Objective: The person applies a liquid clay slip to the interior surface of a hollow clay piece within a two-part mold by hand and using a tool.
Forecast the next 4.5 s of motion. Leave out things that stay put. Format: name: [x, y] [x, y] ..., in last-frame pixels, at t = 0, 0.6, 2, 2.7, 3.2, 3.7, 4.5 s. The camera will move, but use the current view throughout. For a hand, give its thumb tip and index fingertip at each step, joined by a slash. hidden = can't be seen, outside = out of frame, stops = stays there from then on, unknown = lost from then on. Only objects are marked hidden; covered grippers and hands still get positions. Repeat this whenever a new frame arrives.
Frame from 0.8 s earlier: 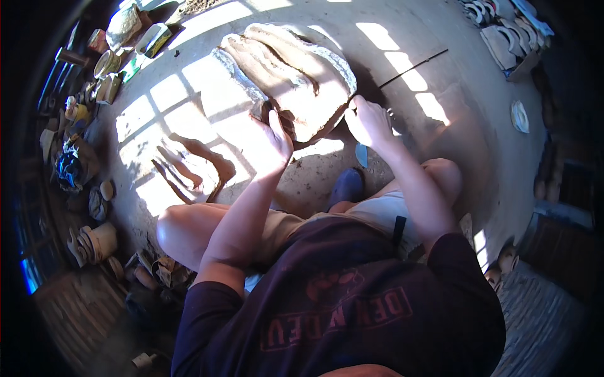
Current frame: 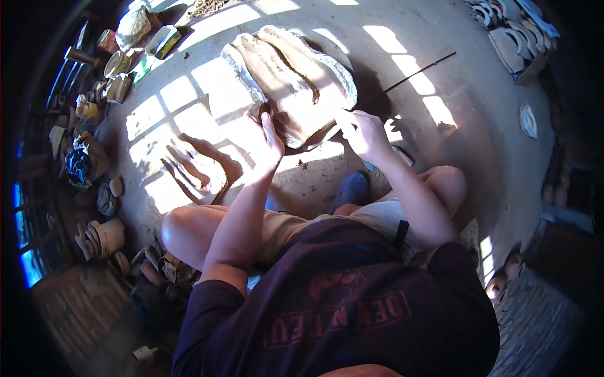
plaster mold half lined with clay: [291, 85] [289, 78] [275, 74] [275, 79] [271, 81] [273, 81] [275, 78]
round turntable: [296, 92] [295, 89] [282, 93] [279, 91] stops
small wooden clay tool: [335, 129] [308, 141] hidden hidden hidden hidden [308, 82]
left hand: [261, 114]/[244, 112] [256, 114]/[259, 113] [250, 109]/[224, 114] [253, 106]/[241, 94] [255, 109]/[236, 97] [253, 109]/[243, 98] [259, 107]/[245, 96]
right hand: [344, 123]/[338, 110] [297, 143]/[297, 137] [311, 132]/[306, 136] [320, 125]/[315, 118] [313, 129]/[310, 121] [326, 134]/[318, 113] [303, 93]/[310, 92]

